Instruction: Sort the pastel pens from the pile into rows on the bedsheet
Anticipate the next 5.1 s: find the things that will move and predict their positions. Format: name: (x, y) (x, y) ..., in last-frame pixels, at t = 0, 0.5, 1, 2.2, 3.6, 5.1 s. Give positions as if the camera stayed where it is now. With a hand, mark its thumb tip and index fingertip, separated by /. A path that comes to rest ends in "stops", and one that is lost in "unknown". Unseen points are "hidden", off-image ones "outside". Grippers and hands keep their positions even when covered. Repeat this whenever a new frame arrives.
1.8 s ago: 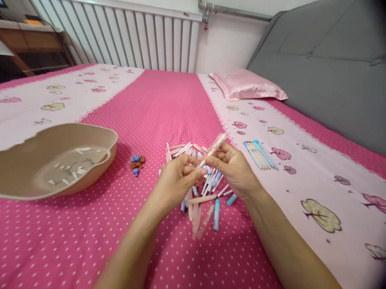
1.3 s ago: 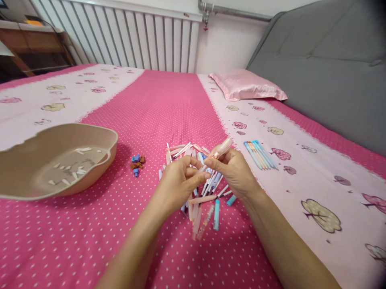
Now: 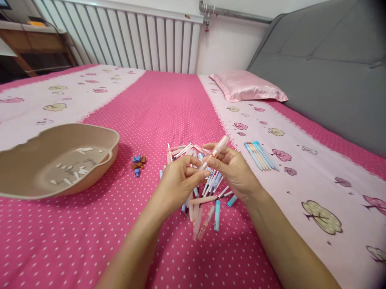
pink capped pen: (212, 156) (211, 155) (209, 160) (208, 157) (206, 159) (200, 162)
left hand: (213, 171)/(203, 170) (211, 170)/(204, 169) (201, 170)/(210, 165) (210, 168)/(210, 180) (220, 185)/(199, 179) (203, 172)/(197, 172)
right hand: (205, 159)/(204, 147) (205, 161)/(202, 145) (203, 166)/(202, 162) (205, 162)/(203, 149) (199, 166)/(198, 155) (197, 173)/(197, 169)

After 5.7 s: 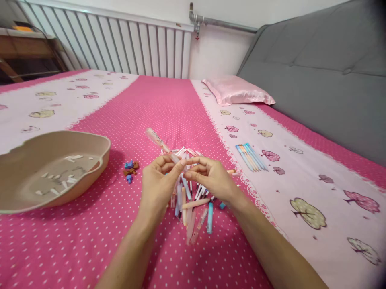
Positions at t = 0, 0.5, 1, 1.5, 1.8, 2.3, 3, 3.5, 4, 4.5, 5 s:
pink capped pen: (168, 150) (191, 138) (222, 137) (276, 149) (264, 155) (264, 156) (263, 154) hidden hidden hidden hidden
left hand: (189, 160)/(182, 161) (183, 159)/(180, 153) (165, 159)/(156, 150) (151, 197)/(142, 183) (150, 197)/(143, 186) (150, 196)/(142, 187) (150, 195)/(143, 189) (147, 192)/(141, 188) stops
right hand: (183, 175)/(182, 164) (197, 160)/(196, 155) (219, 152)/(218, 153) (277, 164)/(274, 160) (272, 165)/(271, 162) (269, 163)/(266, 162) (269, 160)/(268, 153) (254, 139)/(247, 138) (254, 139)/(246, 139) (267, 166)/(266, 165) (262, 167)/(265, 167)

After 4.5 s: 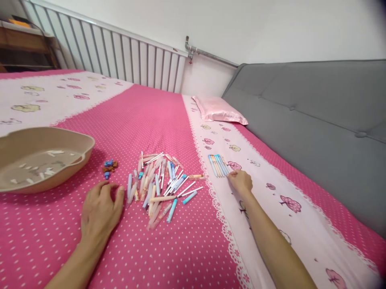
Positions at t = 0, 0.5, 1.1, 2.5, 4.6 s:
blue capped pen: (224, 165) (224, 165) (226, 163) (228, 199) (231, 202)
left hand: (123, 187)/(118, 186) (123, 188)/(118, 187) (123, 188)/(118, 187) (88, 249)/(95, 238) outside/(88, 264)
right hand: (230, 176)/(230, 175) (227, 176)/(229, 176) (229, 174)/(232, 173) (238, 215)/(239, 211) (383, 273)/outside

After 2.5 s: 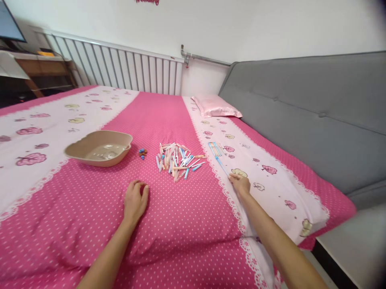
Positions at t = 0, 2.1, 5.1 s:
left hand: (146, 186)/(146, 185) (149, 203)/(146, 196) unknown
right hand: (229, 176)/(230, 175) (311, 192)/(327, 191) (204, 157)/(204, 151)

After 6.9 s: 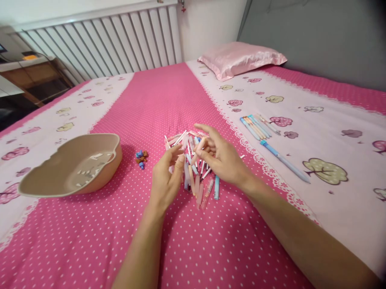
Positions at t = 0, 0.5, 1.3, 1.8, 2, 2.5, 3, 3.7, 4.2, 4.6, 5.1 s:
peach pen barrel: (197, 155) (182, 153) (183, 155) (180, 156) (181, 158) (184, 160) (187, 162) (185, 164) (186, 164) (187, 163) (183, 156)
white pen refill: hidden (207, 173) (211, 167) (212, 163) (207, 162) (205, 146) (212, 132) (208, 135) (204, 139) (200, 144) (188, 146)
left hand: (184, 158)/(183, 146) (187, 157)/(188, 146) (186, 155)/(185, 170) (185, 155)/(179, 173) (186, 155)/(180, 175) (187, 156)/(181, 176) (190, 160)/(184, 177) (187, 161)/(181, 177) (189, 161)/(186, 176) (192, 162)/(195, 171) (186, 159)/(189, 167)
right hand: (198, 152)/(192, 129) (200, 146)/(190, 129) (220, 161)/(214, 162) (218, 158)/(211, 157) (209, 160)/(207, 157) (200, 146)/(206, 151) (212, 124)/(213, 134) (207, 129)/(207, 136) (199, 138)/(199, 140) (195, 146)/(193, 147) (199, 146)/(188, 138)

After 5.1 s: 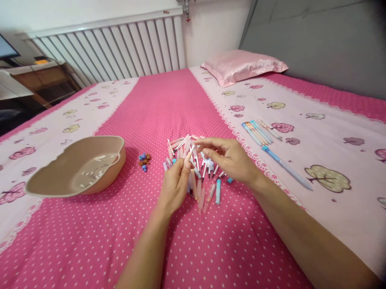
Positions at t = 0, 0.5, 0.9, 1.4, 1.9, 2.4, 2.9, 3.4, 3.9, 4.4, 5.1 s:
peach pen barrel: (187, 160) (188, 158) (172, 156) (166, 158) (157, 159) (155, 162) (163, 161) (165, 162) (170, 162) stops
white pen refill: (192, 150) (190, 149) (173, 148) (162, 149) (154, 151) (153, 153) (161, 153) (163, 153) (171, 154) (174, 153) (170, 153)
left hand: (190, 162)/(193, 171) (192, 162)/(193, 159) (176, 158)/(179, 160) (172, 160)/(171, 156) (163, 160)/(162, 157) (162, 163)/(161, 161) (170, 162)/(169, 160) (170, 163)/(171, 160) (173, 165)/(179, 161) (175, 166)/(180, 160) (173, 164)/(176, 160)
right hand: (203, 150)/(192, 142) (204, 152)/(191, 140) (205, 164)/(201, 163) (208, 182)/(197, 184) (198, 174)/(185, 175) (197, 182)/(188, 184) (198, 182)/(188, 182) (198, 181)/(188, 182) (197, 181)/(193, 182) (197, 178)/(190, 176) (185, 191)/(176, 188)

